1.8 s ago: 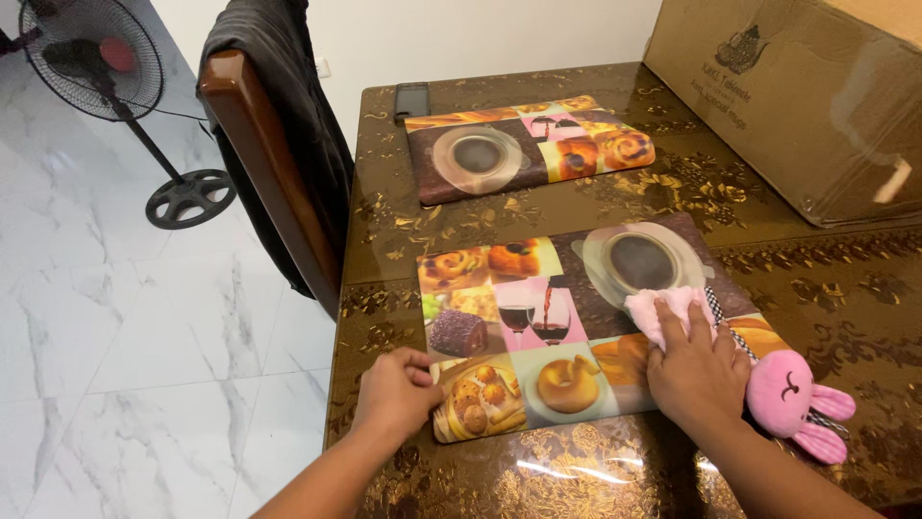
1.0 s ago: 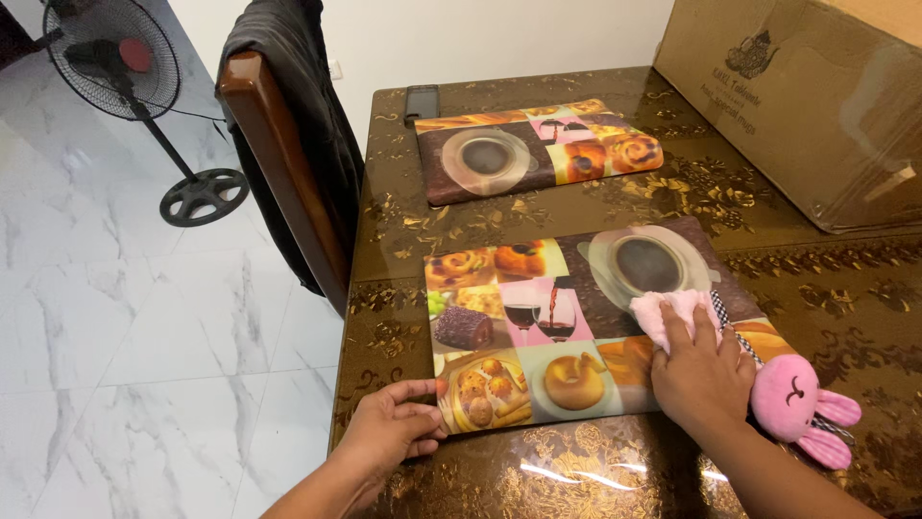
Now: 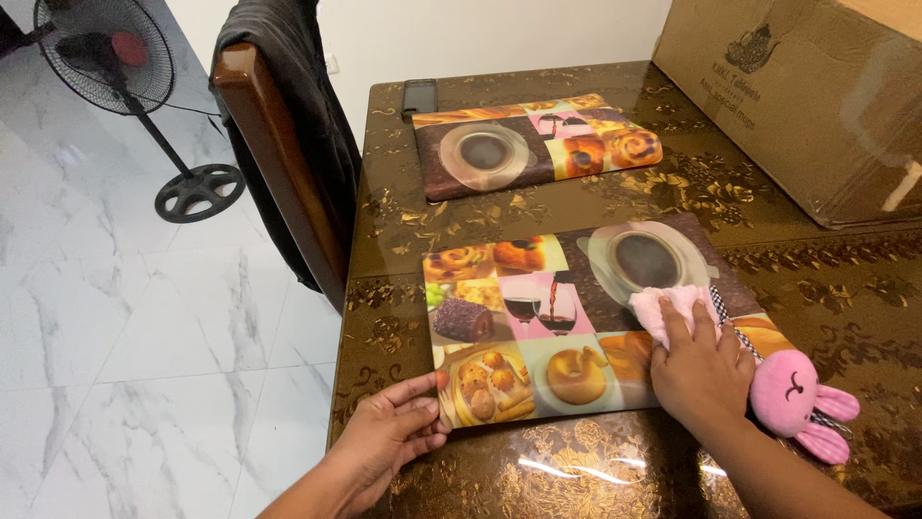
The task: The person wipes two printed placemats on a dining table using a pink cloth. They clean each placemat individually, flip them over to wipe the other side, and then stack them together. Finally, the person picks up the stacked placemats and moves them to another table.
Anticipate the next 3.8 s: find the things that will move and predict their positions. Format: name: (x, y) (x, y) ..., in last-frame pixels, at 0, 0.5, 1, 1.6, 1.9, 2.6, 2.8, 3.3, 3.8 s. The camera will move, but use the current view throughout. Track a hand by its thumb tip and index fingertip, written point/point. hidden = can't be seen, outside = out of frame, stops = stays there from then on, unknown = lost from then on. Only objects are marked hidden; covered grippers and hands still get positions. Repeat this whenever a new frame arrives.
pink cloth with bunny head: (722, 352) (722, 351) (609, 355) (509, 384) (523, 414) (597, 348) (553, 311) (742, 269) (490, 276)
coffee and pastry print placemat: (591, 321) (590, 321) (592, 319) (592, 321) (594, 318) (589, 311) (592, 313) (592, 317) (596, 303)
left hand: (431, 403)/(445, 383) (446, 358)/(452, 344) (444, 374)/(436, 339) (406, 315)/(460, 342) (459, 350)/(452, 339) (456, 379)/(445, 340) (457, 382)/(450, 343) (455, 382)/(445, 340) (462, 375)/(441, 334)
right hand: (657, 346)/(667, 300) (655, 347)/(666, 301) (550, 366)/(544, 319) (467, 405)/(441, 345) (500, 446)/(464, 406) (542, 360)/(533, 324) (523, 342)/(490, 303) (680, 266)/(681, 234) (457, 302)/(426, 280)

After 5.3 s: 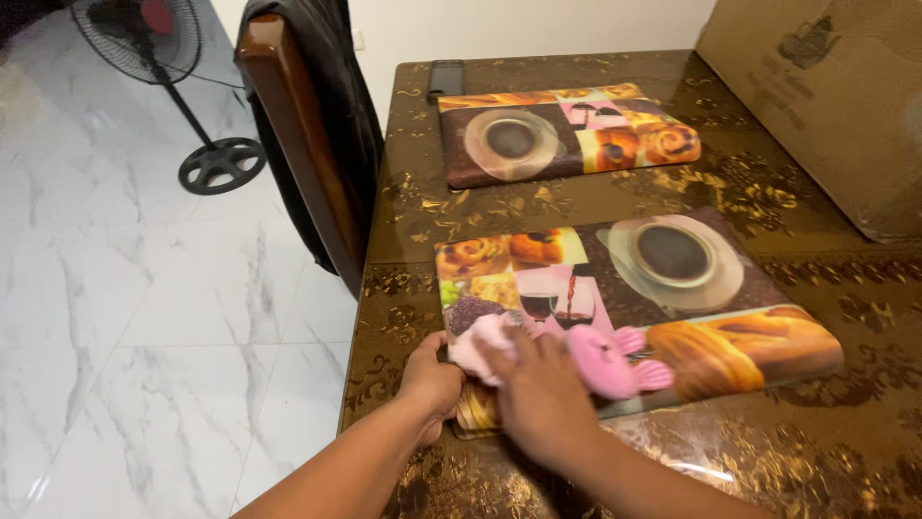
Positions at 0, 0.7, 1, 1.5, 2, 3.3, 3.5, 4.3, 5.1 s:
pink cloth with bunny head: (545, 355) (707, 329) (587, 332) (604, 326) (706, 303) (594, 342) (655, 331) (729, 273) (560, 247)
left hand: (458, 373)/(463, 334) (458, 374)/(444, 335) (459, 375)/(451, 338) (478, 334)/(461, 275) (479, 329)/(453, 271) (481, 330)/(455, 275) stops
right hand: (508, 390)/(478, 328) (640, 328)/(644, 287) (526, 359)/(520, 310) (551, 354)/(537, 301) (635, 305)/(644, 264) (529, 369)/(522, 317) (593, 357)/(576, 308) (666, 273)/(672, 235) (511, 277)/(501, 237)

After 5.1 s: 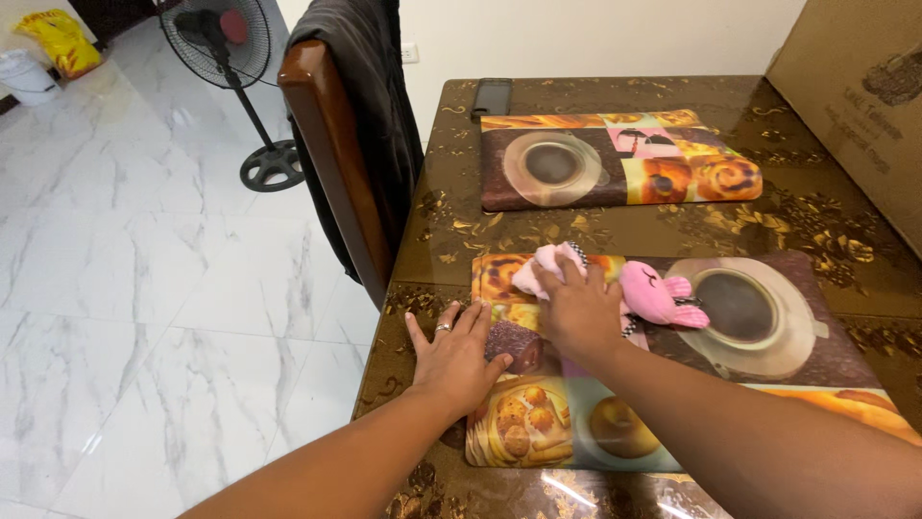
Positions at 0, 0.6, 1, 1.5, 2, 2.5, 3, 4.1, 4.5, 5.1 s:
pink cloth with bunny head: (598, 281) (559, 266) (711, 282) (670, 347) (756, 425) (838, 449) (846, 447) (795, 422) stops
coffee and pastry print placemat: (653, 356) (653, 356) (653, 356) (653, 356) (653, 356) (656, 376) (652, 340) (605, 158) (599, 161) (606, 150)
left hand: (506, 362)/(482, 306) (506, 364)/(481, 308) (507, 365)/(482, 309) (508, 366)/(484, 309) (508, 366)/(485, 310) (505, 351)/(483, 306) (483, 340)/(481, 285) (472, 173)/(465, 134) (478, 177)/(469, 158) (498, 171)/(480, 166)
right hand: (543, 307)/(537, 265) (514, 294)/(495, 256) (650, 293)/(644, 252) (607, 367)/(609, 315) (683, 435)/(680, 375) (755, 442)/(768, 386) (764, 368)/(797, 363) (771, 201)/(779, 187) (751, 189)/(760, 175) (755, 155)/(763, 150)

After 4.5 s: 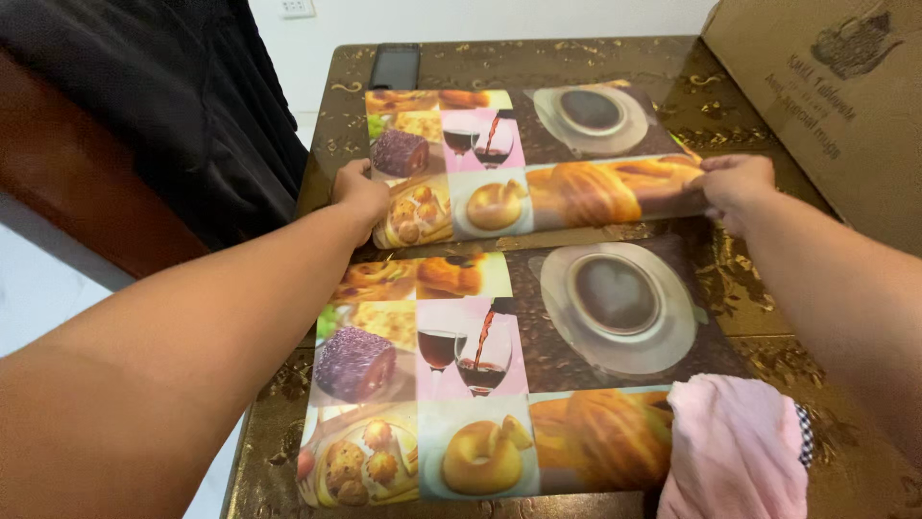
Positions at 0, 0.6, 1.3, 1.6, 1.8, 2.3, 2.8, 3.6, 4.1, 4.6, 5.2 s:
pink cloth with bunny head: (738, 450) (738, 450) (738, 450) (724, 457) (717, 473) (503, 433) (655, 410) (541, 349) (677, 320) (469, 309) (460, 305)
coffee and pastry print placemat: (526, 363) (526, 363) (526, 363) (526, 363) (547, 383) (579, 391) (569, 387) stops
left hand: (381, 186)/(369, 160) (404, 178)/(383, 170) (362, 295)/(311, 262) (345, 380)/(302, 327) (357, 429)/(338, 372) (386, 500)/(383, 422) (395, 496)/(374, 413) (395, 510)/(366, 417) (387, 517)/(368, 367) (397, 512)/(373, 364) (399, 509)/(372, 363)
right hand: (690, 188)/(700, 171) (694, 148)/(703, 141) (708, 277)/(719, 263) (691, 385)/(750, 352) (648, 486)/(732, 416) (425, 490)/(419, 439) (575, 415)/(585, 365) (464, 392)/(457, 344) (600, 319)/(611, 281) (397, 343)/(386, 301) (401, 344)/(370, 312)

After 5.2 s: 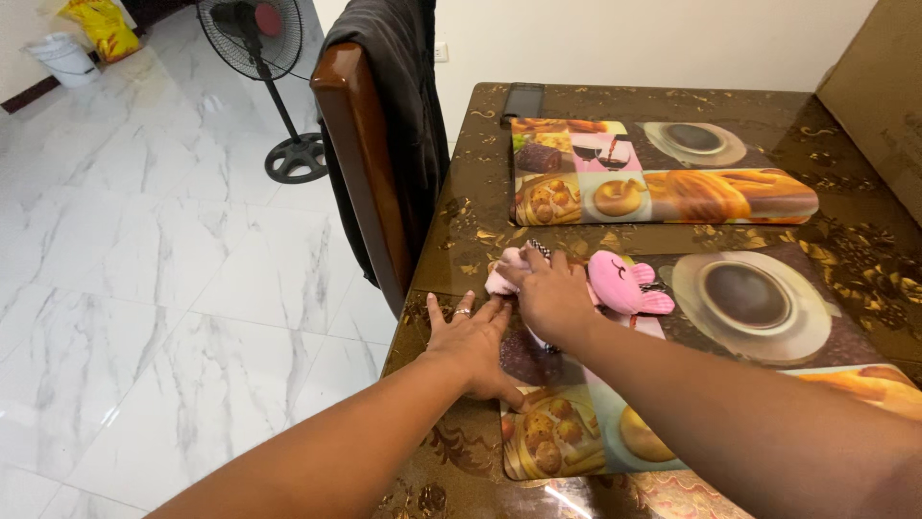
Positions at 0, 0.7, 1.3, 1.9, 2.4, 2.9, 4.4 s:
pink cloth with bunny head: (566, 283) (616, 276) (643, 281) (753, 288) (801, 322) (639, 334) (868, 495)
coffee and pastry print placemat: (670, 350) (670, 350) (670, 350) (670, 350) (670, 350) (670, 350) (683, 375)
left hand: (521, 416)/(501, 305) (522, 416)/(506, 307) (519, 417)/(505, 305) (518, 421)/(504, 307) (516, 419)/(503, 306) (530, 416)/(507, 308) (520, 425)/(523, 369)
right hand: (526, 294)/(500, 267) (565, 273)/(548, 251) (593, 283)/(578, 253) (697, 279)/(682, 244) (736, 311)/(731, 276) (577, 351)/(570, 303) (790, 468)/(793, 411)

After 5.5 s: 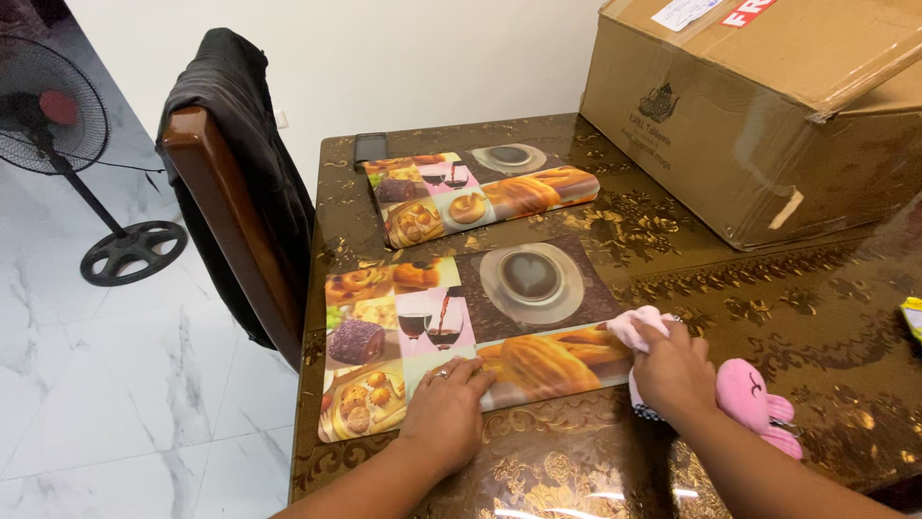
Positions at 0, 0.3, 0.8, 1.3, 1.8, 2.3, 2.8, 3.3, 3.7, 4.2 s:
pink cloth with bunny head: (689, 363) (631, 361) (639, 343) (609, 330) (568, 310) (620, 270) (511, 257) (477, 275) (521, 271) (520, 329)
coffee and pastry print placemat: (473, 330) (472, 331) (473, 329) (472, 330) (483, 318) (492, 307) stops
left hand: (471, 409)/(490, 372) (470, 409)/(488, 372) (472, 411)/(489, 374) (474, 410)/(490, 372) (438, 372)/(408, 322) (441, 375)/(401, 320) stops
right hand: (637, 354)/(632, 319) (576, 368)/(570, 329) (591, 353)/(580, 310) (565, 341)/(549, 303) (534, 325)/(509, 295) (585, 274)/(576, 249) (475, 269)/(459, 247) (452, 295)/(418, 276) (487, 285)/(465, 259) (496, 357)/(459, 325)

